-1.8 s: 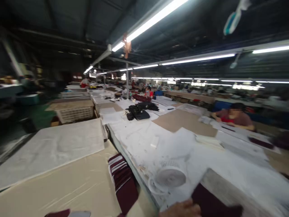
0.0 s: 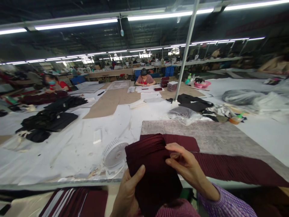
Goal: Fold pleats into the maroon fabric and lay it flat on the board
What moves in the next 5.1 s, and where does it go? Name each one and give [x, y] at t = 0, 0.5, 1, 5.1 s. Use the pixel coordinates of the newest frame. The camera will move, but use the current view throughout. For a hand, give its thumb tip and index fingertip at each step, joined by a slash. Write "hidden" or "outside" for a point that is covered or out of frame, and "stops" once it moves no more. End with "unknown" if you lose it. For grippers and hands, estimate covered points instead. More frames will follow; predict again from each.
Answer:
left hand: [145, 163]/[141, 151] [148, 166]/[147, 156] [147, 164]/[145, 156] unknown
right hand: [166, 159]/[164, 149] [168, 162]/[167, 153] [164, 159]/[165, 155] [176, 146]/[172, 144]

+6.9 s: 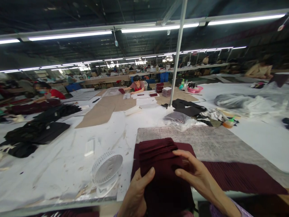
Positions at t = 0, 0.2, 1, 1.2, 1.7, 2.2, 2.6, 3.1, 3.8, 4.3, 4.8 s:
fanned stack of maroon fabric: [163, 178] [163, 182] [156, 192] [156, 194] [149, 183] [150, 178] [147, 178] [148, 177] [148, 176] [145, 173] [143, 176]
left hand: [154, 167]/[155, 153] [154, 170]/[153, 154] [147, 178]/[148, 160] [146, 181]/[146, 162] [140, 176]/[140, 159] [145, 174]/[146, 157] [134, 161]/[138, 155] [133, 159]/[141, 153] [142, 170]/[144, 157] [141, 167]/[141, 156] [139, 170]/[140, 160]
right hand: [176, 171]/[172, 155] [173, 173]/[172, 166] [166, 172]/[167, 163] [164, 176]/[164, 165] [163, 179]/[161, 166] [156, 172]/[154, 170] [154, 170]/[149, 165] [154, 168]/[151, 166] [155, 168]/[157, 155] [152, 166]/[150, 163] [156, 167]/[159, 160]

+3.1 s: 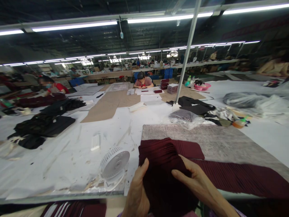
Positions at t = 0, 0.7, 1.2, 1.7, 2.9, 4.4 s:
left hand: [149, 158]/[154, 152] [161, 172]/[160, 157] [159, 168]/[156, 155] [157, 171]/[155, 159] [160, 169]/[158, 158] [159, 174]/[157, 158]
right hand: [172, 169]/[167, 166] [174, 169]/[173, 155] [170, 167]/[165, 163] [175, 169]/[176, 160] [170, 177]/[164, 168] [177, 172]/[175, 157]

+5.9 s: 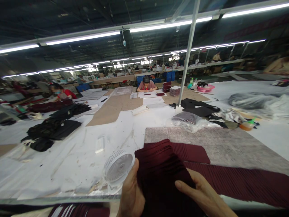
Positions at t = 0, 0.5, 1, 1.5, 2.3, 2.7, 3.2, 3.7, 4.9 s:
fanned stack of maroon fabric: [163, 180] [164, 180] [167, 182] [165, 181] [162, 177] [163, 182] [159, 175] [159, 174] [158, 177]
left hand: [140, 156]/[147, 149] [141, 158]/[145, 148] [139, 157]/[146, 147] [138, 161]/[150, 154] [155, 172]/[149, 154] [158, 178]/[157, 165] [153, 169]/[149, 154] [152, 169]/[148, 153] [153, 178]/[154, 168]
right hand: [175, 181]/[174, 183] [176, 182]/[170, 180] [180, 182]/[171, 163] [176, 181]/[175, 185] [171, 178]/[167, 173] [173, 174]/[173, 163] [165, 175]/[160, 171] [167, 174]/[163, 166] [175, 174]/[173, 161]

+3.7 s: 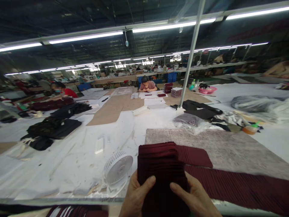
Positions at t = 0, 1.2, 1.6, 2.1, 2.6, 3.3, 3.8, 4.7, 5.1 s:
fanned stack of maroon fabric: [163, 180] [162, 184] [160, 179] [164, 176] [163, 175] [168, 188] [216, 166] [208, 156] [207, 157]
left hand: [155, 175]/[150, 157] [157, 185]/[157, 173] [153, 173]/[150, 160] [157, 171]/[152, 154] [159, 168]/[156, 158] [154, 164]/[161, 162] [149, 164]/[149, 164] [147, 171]/[144, 172] [146, 172]/[143, 173]
right hand: [171, 180]/[166, 171] [181, 181]/[178, 167] [181, 189]/[168, 165] [171, 175]/[168, 162] [177, 181]/[172, 180] [178, 181]/[170, 171] [215, 157]/[212, 155] [201, 151]/[201, 152] [199, 152]/[199, 151]

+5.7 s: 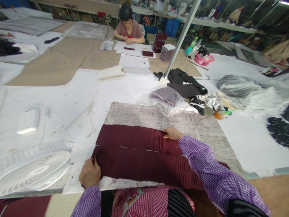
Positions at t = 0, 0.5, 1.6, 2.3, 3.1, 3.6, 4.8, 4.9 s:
right hand: [164, 137]/[164, 134] [164, 137]/[164, 135] [162, 136]/[157, 131] [164, 137]/[164, 132] [170, 136]/[173, 135] [170, 136]/[172, 135] [162, 135]/[161, 132] [162, 135]/[164, 132]

